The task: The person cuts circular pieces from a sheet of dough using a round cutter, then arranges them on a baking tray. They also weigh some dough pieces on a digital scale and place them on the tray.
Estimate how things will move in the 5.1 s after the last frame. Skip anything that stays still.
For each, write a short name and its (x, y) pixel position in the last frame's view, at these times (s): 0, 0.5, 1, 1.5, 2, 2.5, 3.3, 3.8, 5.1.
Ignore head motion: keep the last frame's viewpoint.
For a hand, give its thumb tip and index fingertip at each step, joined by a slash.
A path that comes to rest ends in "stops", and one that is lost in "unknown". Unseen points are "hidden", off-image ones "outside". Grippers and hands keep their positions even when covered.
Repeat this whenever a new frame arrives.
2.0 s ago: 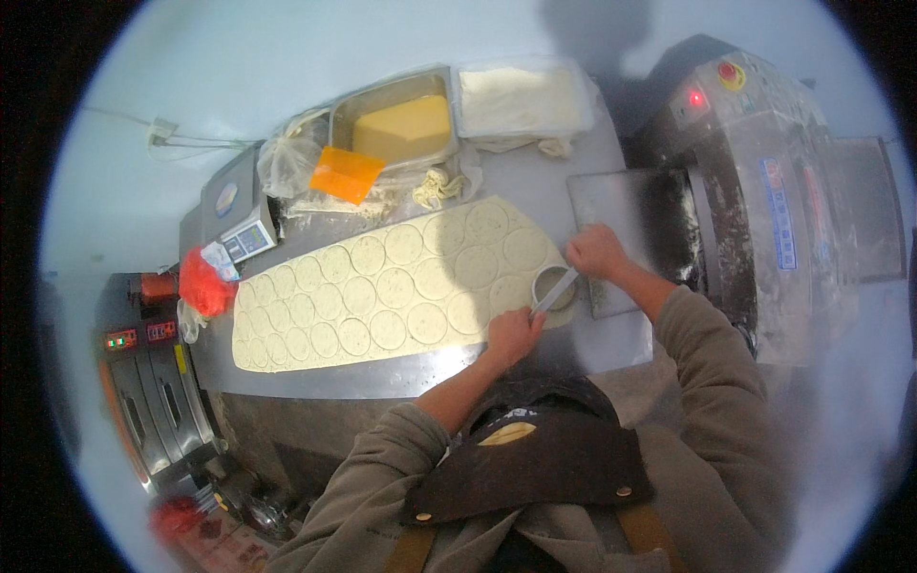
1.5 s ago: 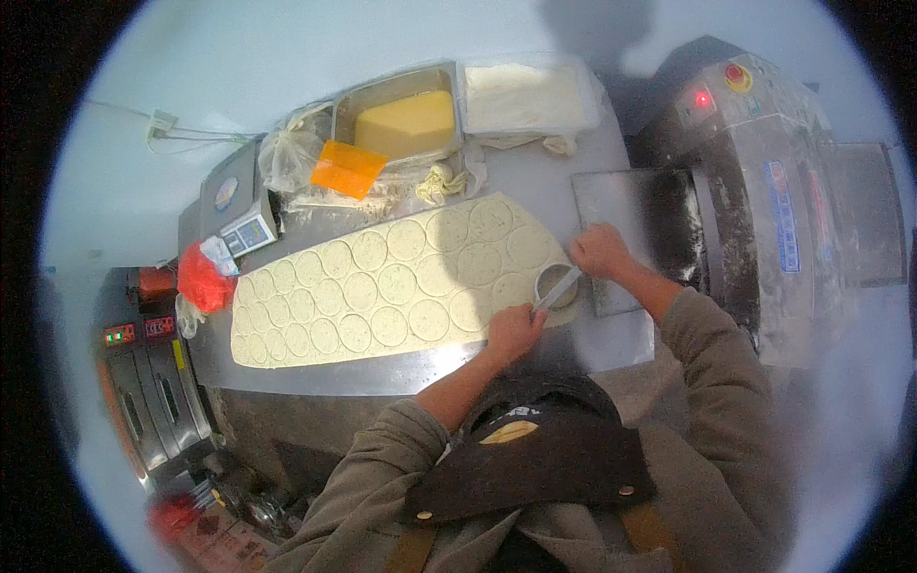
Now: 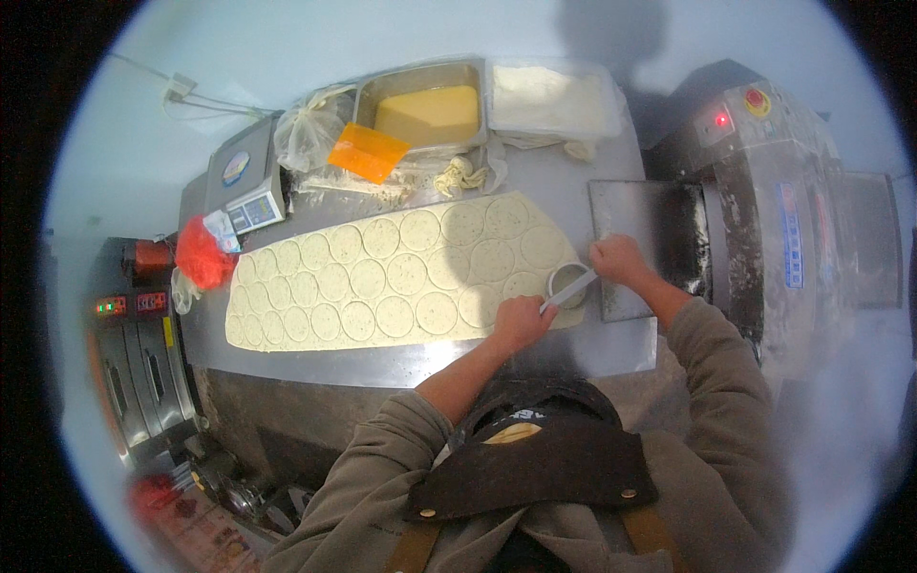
round metal cutter with handle bar: (569, 286) (569, 286) (569, 286) (568, 286) (576, 272) (555, 162) stops
large dough sheet: (405, 275) (405, 275) (405, 275) (405, 275) (405, 275) (405, 275) (405, 275) (394, 261) (460, 242)
left hand: (556, 307)/(537, 313) (558, 310)/(542, 313) (557, 313)/(537, 319) (555, 311)/(536, 315) (539, 295)/(532, 284) (390, 385)/(369, 370) (261, 354)/(256, 356) (239, 324)/(237, 323) (277, 286)/(295, 283)
right hand: (594, 250)/(603, 257) (596, 250)/(603, 257) (594, 258)/(604, 263) (591, 258)/(602, 264) (616, 280)/(619, 275) (586, 192)/(590, 187) (610, 315)/(616, 302) (457, 327)/(460, 316) (307, 275)/(313, 268)

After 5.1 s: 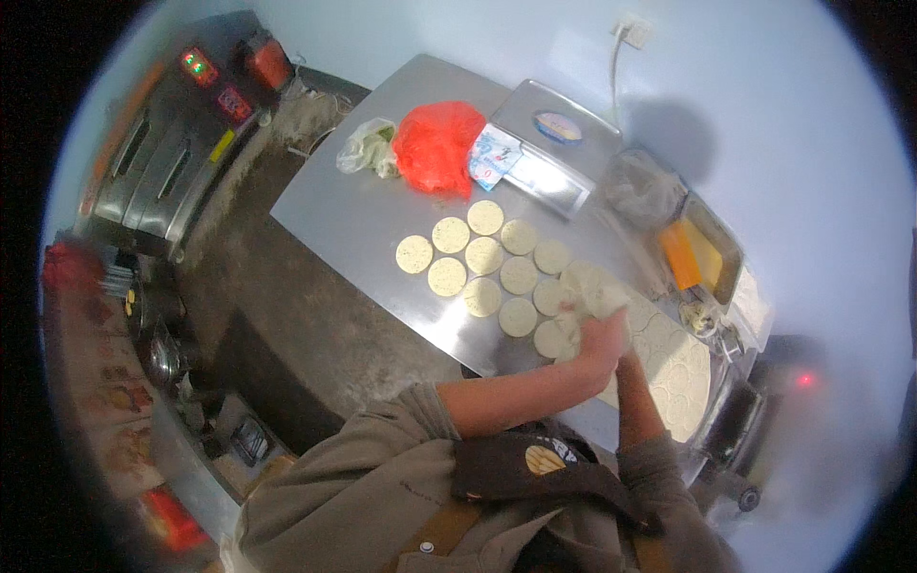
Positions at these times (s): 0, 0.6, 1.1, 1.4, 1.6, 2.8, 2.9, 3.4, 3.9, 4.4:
large dough sheet: (638, 341) (641, 353) (690, 387) (726, 412) (736, 439) (767, 428) (740, 430) (735, 418) stops
small clump of dough scraps: (698, 315) (698, 315) (698, 315) (698, 315) (698, 315) (698, 315) (698, 315) (698, 315) (686, 308) (742, 422)
left hand: (619, 309)/(611, 310) (696, 362)/(703, 377) (663, 401)/(654, 426) (712, 382)/(715, 396) (721, 377)/(722, 390) (776, 455)/(782, 437) (751, 439)/(762, 423) (578, 438)/(574, 430) (495, 507)/(484, 507) (501, 477)/(490, 477)
right hand: (615, 310)/(603, 300) (693, 408)/(683, 413) (796, 445)/(795, 446) unknown

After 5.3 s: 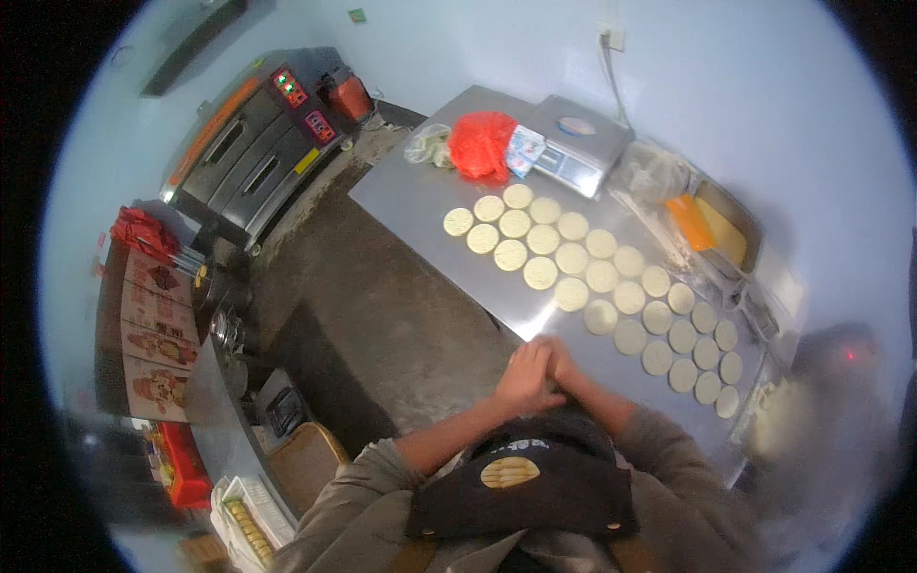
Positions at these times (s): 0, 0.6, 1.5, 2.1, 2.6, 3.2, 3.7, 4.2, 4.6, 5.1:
red plastic bag: (483, 146) (483, 146) (493, 123) (509, 104) stops
clear bag of greens: (430, 145) (430, 145) (456, 123) (469, 95) stops
blue and white packet: (524, 150) (524, 150) (485, 128) (490, 112) stops
round dough disc: (545, 211) (545, 211) (545, 211) (545, 211) (547, 215) (547, 219) (500, 219) (560, 127) (562, 119) (562, 119)
round dough disc: (543, 239) (543, 239) (543, 239) (543, 239) (543, 239) (543, 239) (542, 242) (544, 259) (550, 254) (594, 130)
left hand: (556, 392)/(560, 351) (514, 249)/(532, 209) (471, 152)/(469, 129) (461, 129)/(463, 106) (395, 217)/(406, 195) (454, 225)/(457, 201) (496, 198)/(513, 209) (562, 115)/(568, 119) (490, 105)/(500, 109) (379, 261)/(387, 267)
right hand: (529, 359)/(523, 357) (522, 187)/(529, 190) (479, 144)/(493, 141) (478, 161)/(488, 156) (545, 217)/(550, 204) (546, 216)/(549, 209) (542, 235)/(545, 228) (539, 256)/(539, 252) (549, 253)/(552, 249) (600, 126)/(600, 131)

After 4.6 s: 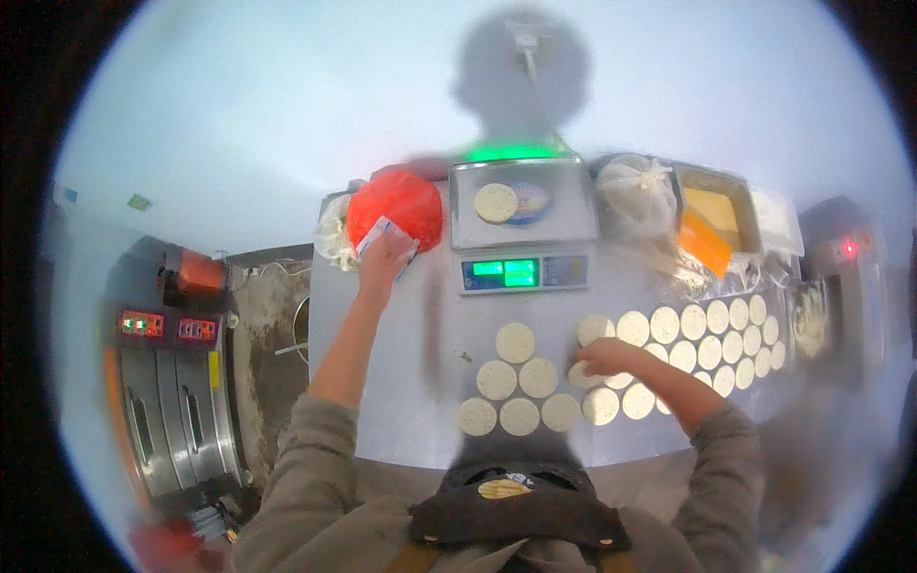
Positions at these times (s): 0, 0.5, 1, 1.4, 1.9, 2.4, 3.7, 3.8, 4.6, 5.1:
round dough disc: (586, 372) (552, 199) (541, 210) stops
left hand: (385, 240)/(396, 231) (415, 481)/(423, 474) (419, 485)/(428, 480) (548, 465)/(553, 446) (572, 489)/(571, 478) (543, 520)/(537, 518) outside outside (498, 531)/(486, 530) outside
right hand: (587, 374)/(581, 362) (560, 191)/(553, 190) (592, 252)/(595, 241) (501, 518)/(476, 498) outside/(520, 570) outside outside outside outside outside

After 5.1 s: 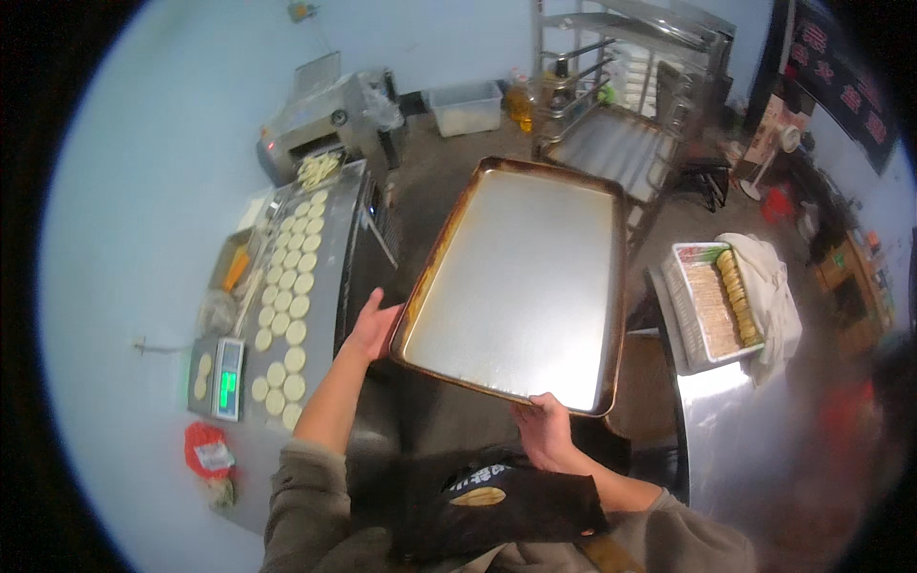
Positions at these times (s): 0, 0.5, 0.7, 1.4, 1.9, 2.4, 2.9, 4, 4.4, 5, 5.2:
round dough disc: (205, 365) (205, 365) (205, 365) (205, 365) (205, 365) (205, 365) (205, 365) (205, 365) (216, 372) (235, 420) (250, 458)
metal baking tray: (516, 286) (295, 447) (267, 501) outside outside (351, 563) (323, 514) (310, 503) (288, 494) stops
left hand: (381, 286)/(423, 302) (298, 513)/(307, 503) outside/(309, 572) outside outside outside outside (367, 545)/(363, 557) (331, 490)/(322, 501) (227, 444)/(227, 426) (242, 465)/(243, 462)
right hand: (536, 398)/(531, 397) (401, 472)/(402, 468) (363, 489)/(364, 478) (274, 452)/(264, 435) (255, 456)/(241, 444) (264, 443)/(251, 434) (336, 397)/(327, 396) (222, 354)/(222, 347) (218, 373)/(219, 361) (213, 389)/(210, 383) (208, 393)/(205, 381)

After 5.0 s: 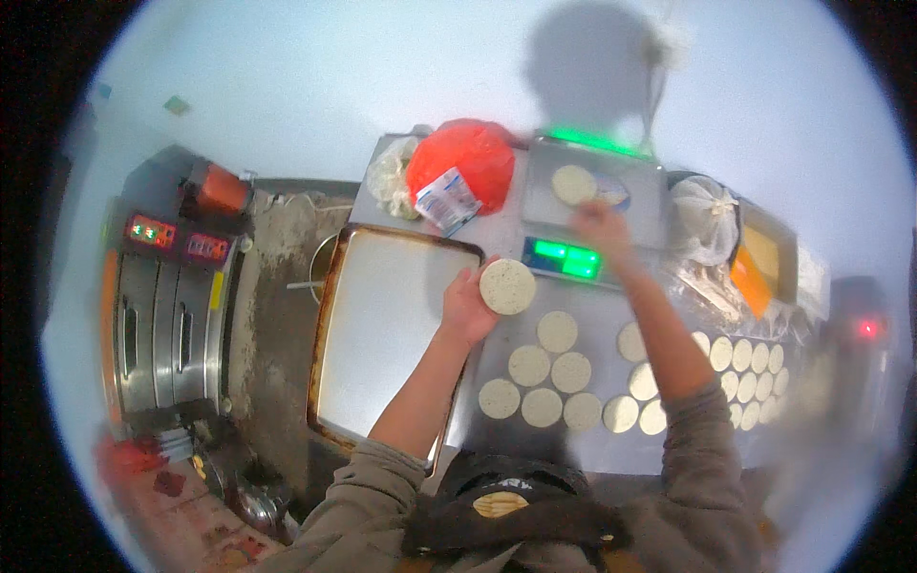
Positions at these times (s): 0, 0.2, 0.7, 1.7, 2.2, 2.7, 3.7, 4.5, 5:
round dough disc: (573, 185) (574, 185) (572, 201) (398, 270) (406, 265) stops
round dough disc: (507, 286) (449, 288) (448, 274) stops
round dough disc: (557, 331) (557, 331) (557, 331) (562, 331) (574, 364) (569, 370) (542, 335) (442, 320) (397, 316)
round dough disc: (570, 372) (570, 372) (570, 372) (570, 372) (570, 372) (568, 377) (525, 347) (429, 326) (430, 321)
round dough disc: (529, 365) (529, 365) (529, 365) (529, 365) (529, 365) (529, 363) (408, 305) (369, 259) (369, 259)
left hand: (464, 263)/(500, 256) (434, 278)/(444, 262) (431, 286)/(418, 272) (384, 258)/(385, 248) (386, 267)/(375, 252) (523, 364)/(514, 339) (397, 304)/(398, 296) (378, 318)/(372, 306) (392, 339)/(384, 330)
right hand: (572, 222)/(585, 204) (570, 181)/(592, 170) (573, 198)/(587, 187) (563, 339)/(584, 321) (580, 366)/(588, 358) (570, 375)/(582, 353) (543, 331)/(534, 316) (439, 328)/(443, 315) (439, 327)/(444, 317)

